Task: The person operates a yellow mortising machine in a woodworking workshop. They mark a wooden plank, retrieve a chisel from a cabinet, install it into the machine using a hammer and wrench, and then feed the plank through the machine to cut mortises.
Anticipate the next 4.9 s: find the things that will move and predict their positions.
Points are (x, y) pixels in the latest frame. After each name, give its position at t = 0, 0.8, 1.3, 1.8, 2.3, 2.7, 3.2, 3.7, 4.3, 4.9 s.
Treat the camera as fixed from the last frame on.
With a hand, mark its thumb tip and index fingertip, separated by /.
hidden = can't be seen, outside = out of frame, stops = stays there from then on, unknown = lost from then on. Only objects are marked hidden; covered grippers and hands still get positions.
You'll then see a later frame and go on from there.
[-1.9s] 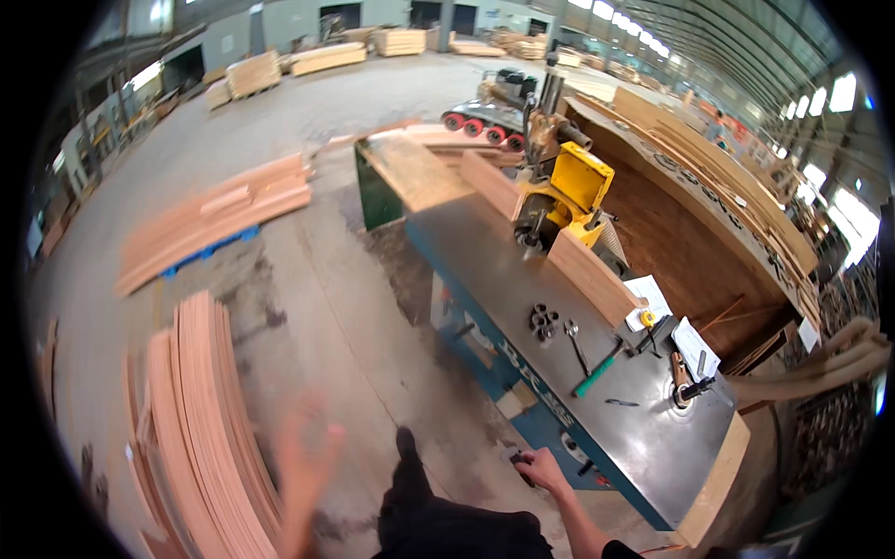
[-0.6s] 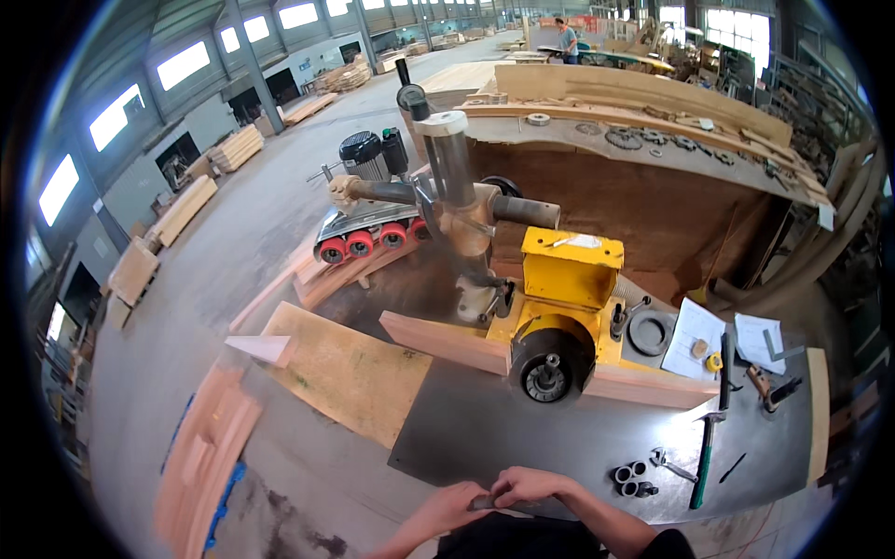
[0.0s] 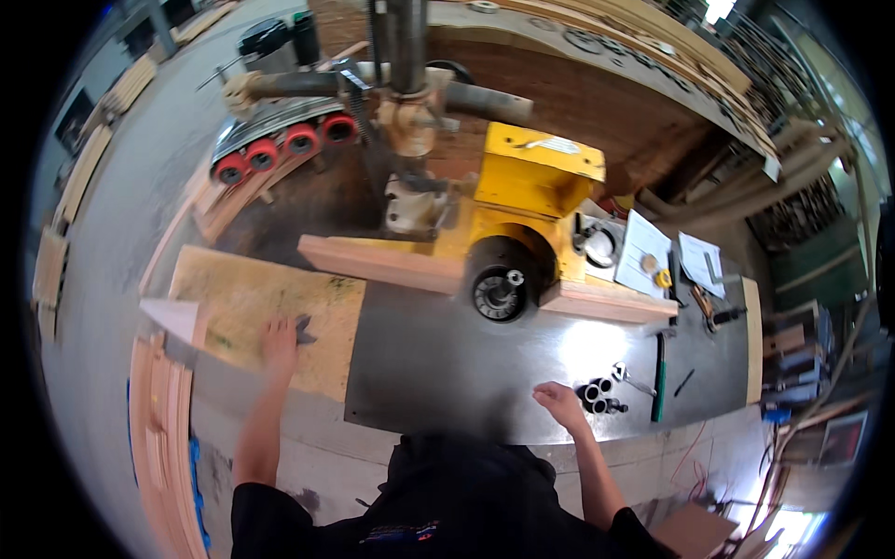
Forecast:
green-handled claw hammer: (660, 375) (660, 375) (660, 375) (658, 374) (595, 389) (535, 406) (535, 406) (535, 406) (524, 399) (545, 362)
short steel spacer ring: (515, 278) (517, 280) (583, 348) (593, 354) stops
left hand: (299, 340)/(293, 321) (351, 441)/(349, 436) (418, 395)/(422, 391) (436, 403)/(439, 400) (430, 345)/(432, 335) (412, 279)/(411, 254) (417, 279)/(411, 249) (433, 299)/(414, 271) (436, 301)/(415, 274) (434, 275)/(410, 268)
right hand: (538, 394)/(538, 388) (503, 290)/(523, 269) (575, 354)/(579, 343) (647, 404)/(654, 404) (593, 424)/(599, 418) (570, 393)/(586, 369) (599, 297)/(602, 286) (600, 310)/(604, 302) (541, 416)/(550, 398) (552, 404)/(564, 399)

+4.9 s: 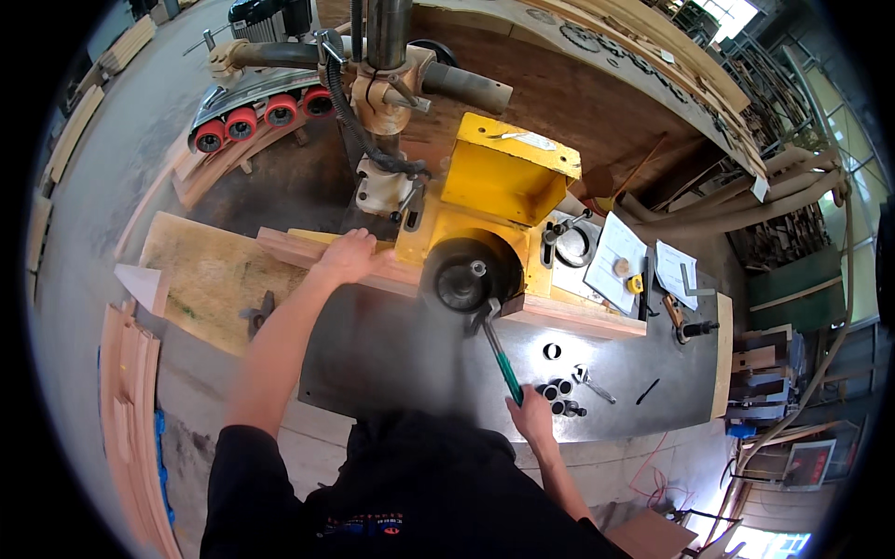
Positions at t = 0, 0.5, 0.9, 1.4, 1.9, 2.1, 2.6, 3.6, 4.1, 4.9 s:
green-handled claw hammer: (502, 358) (493, 311) (483, 307) (484, 305) (478, 295) (478, 289) (482, 286) (488, 281) (490, 264) hidden
left hand: (393, 260)/(370, 250) (387, 235)/(376, 247) (387, 236)/(377, 248) (383, 237)/(375, 248) (383, 239)/(374, 251) (385, 241)/(375, 252) (383, 240)/(372, 251) (380, 241)/(371, 249) (380, 251)/(372, 254) (469, 335)/(467, 316)
right hand: (507, 401)/(520, 397) (504, 338)/(502, 324) (494, 310)/(495, 310) (492, 318)/(490, 322) (515, 278)/(500, 307) (518, 267)/(504, 298) (501, 263)/(492, 287) (515, 244)/(509, 276) (502, 205)/(499, 232) (504, 229)/(498, 262)

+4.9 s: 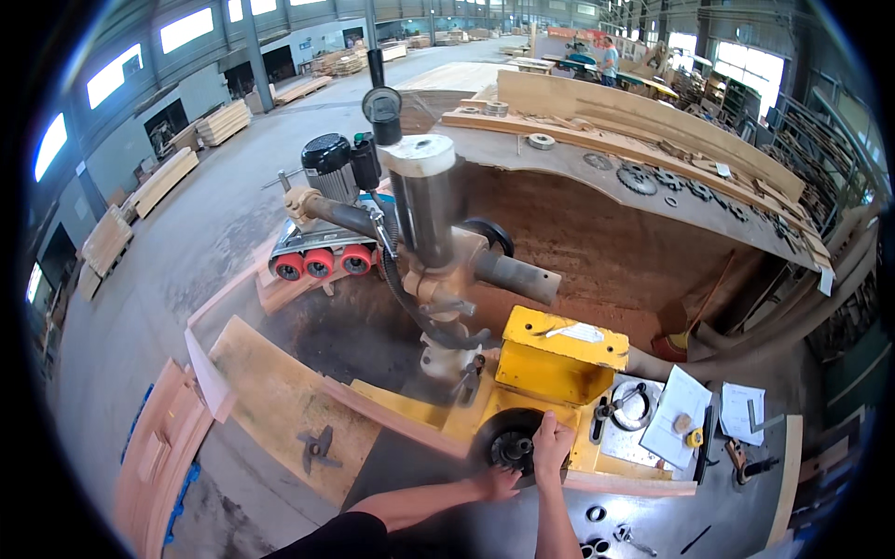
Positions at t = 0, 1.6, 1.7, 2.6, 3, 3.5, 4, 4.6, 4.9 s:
large dark metal insert ring: hidden outside outside outside (762, 524) (784, 451) (786, 442) stops
left hand: (516, 493)/(517, 475) outside outside outside outside outside outside outside outside
right hand: (549, 411)/(541, 442) (584, 545)/(578, 542) (583, 550)/(577, 546) outside (752, 521)/(758, 521) (771, 454)/(777, 454) (775, 451)/(776, 449) (764, 492)/(768, 483) (734, 522)/(736, 512)

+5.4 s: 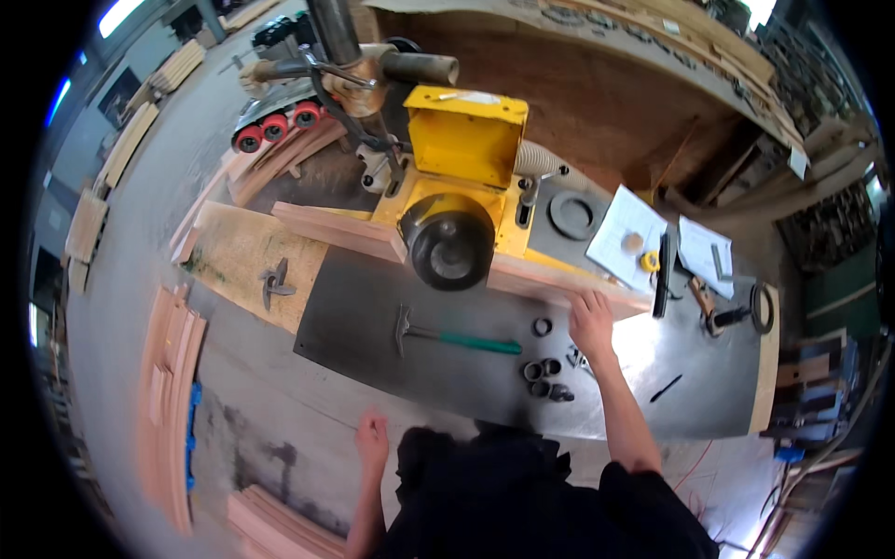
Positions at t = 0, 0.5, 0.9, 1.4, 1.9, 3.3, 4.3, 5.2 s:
four-wing steel cutter head: (275, 284) (275, 284) (275, 284) (275, 284) (284, 284) (445, 251) (449, 255) hidden
green-handled claw hammer: (459, 340) (459, 340) (459, 340) (459, 340) (459, 340) (459, 340) (459, 338) (323, 296)
tall steel spacer sleeve: (538, 389) (538, 389) (538, 389) (538, 389) (538, 389) (538, 389) (538, 389) (524, 374)
left hand: (378, 419)/(377, 406) (346, 212)/(343, 193) (353, 205)/(358, 190) (308, 276)/(304, 265) (286, 302)/(279, 293) (403, 270)/(413, 262) (421, 346)/(431, 331) (375, 334)/(382, 312)
right hand: (579, 305)/(572, 296) (564, 250)/(563, 249) (559, 240)/(558, 246) (577, 335)/(585, 327) (568, 393)/(577, 379) (454, 257)/(457, 271) (467, 259)/(463, 265) (512, 391)/(521, 361)

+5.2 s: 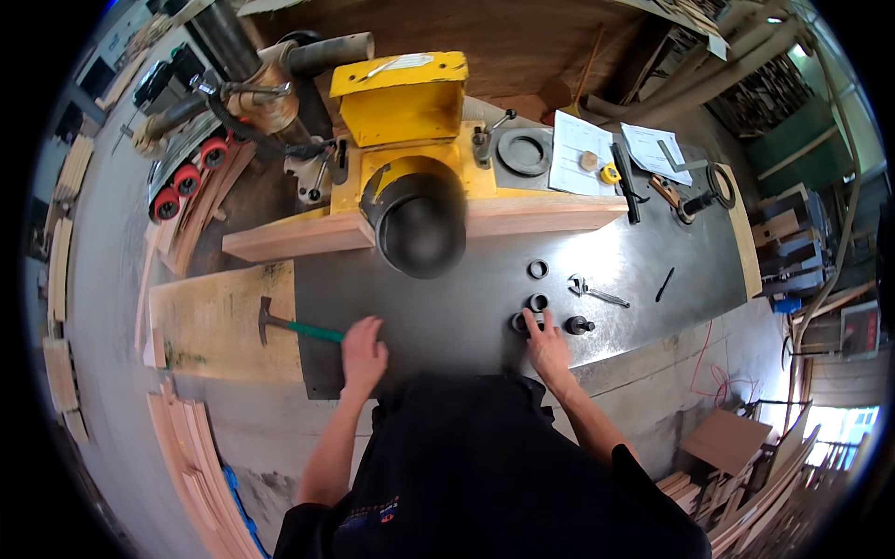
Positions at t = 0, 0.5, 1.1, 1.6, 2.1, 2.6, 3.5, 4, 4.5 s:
tall steel spacer sleeve: (519, 324) (449, 328) (423, 292) (412, 208) (415, 209) hidden hidden hidden hidden
tall steel spacer sleeve: (537, 303) (498, 319) (501, 320) (493, 319) (474, 240) (413, 200) (411, 209) (417, 215) hidden
tall steel spacer sleeve: (537, 323) (490, 341) (488, 341) (488, 341) (488, 341) (488, 341) (430, 294) (394, 263) (418, 208)
left hand: (380, 345)/(378, 321) (456, 340)/(459, 317) (434, 302)/(425, 279) (417, 224)/(418, 197) (429, 223)/(423, 196) (458, 284)/(449, 261) (415, 335)/(417, 315) (403, 279)/(394, 253) (417, 223)/(425, 199)
right hand: (532, 343)/(529, 312) (494, 354)/(493, 328) (512, 332)/(516, 305) (492, 321)/(494, 312) (469, 247)/(472, 224) (414, 211)/(409, 185) (426, 226)/(409, 204) (526, 330)/(528, 303) (531, 342)/(531, 324)

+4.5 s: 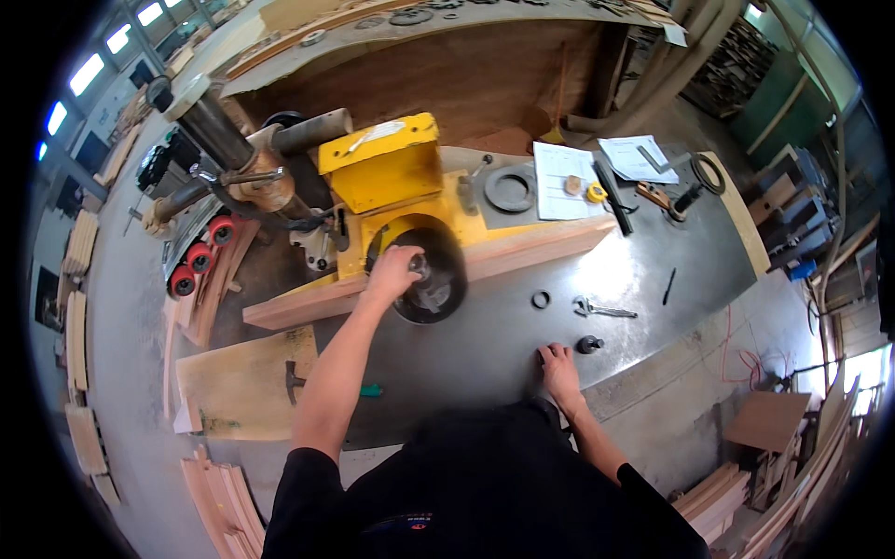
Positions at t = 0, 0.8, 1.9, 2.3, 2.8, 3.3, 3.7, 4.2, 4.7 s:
thin steel washer ring: (543, 355) (515, 365) (408, 322) hidden hidden hidden hidden hidden hidden
black spindle locking bolt: (589, 344) (589, 344) (540, 356) (535, 356) (535, 355) (530, 353) (434, 259) (423, 259) (414, 260)
left hand: (418, 277)/(421, 253) (454, 389)/(450, 371) (422, 327)/(408, 312) (421, 276)/(418, 253) (422, 278)/(420, 256) (421, 281)/(418, 250) (412, 343)/(405, 327) (372, 419)/(369, 410) (415, 269)/(399, 243)
right hand: (546, 367)/(543, 351) (515, 376)/(516, 354) (537, 367)/(543, 343) (533, 367)/(538, 344) (535, 367)/(537, 345) (528, 362)/(535, 342) (433, 268)/(436, 246) (403, 276)/(425, 253) (534, 309)/(534, 295)

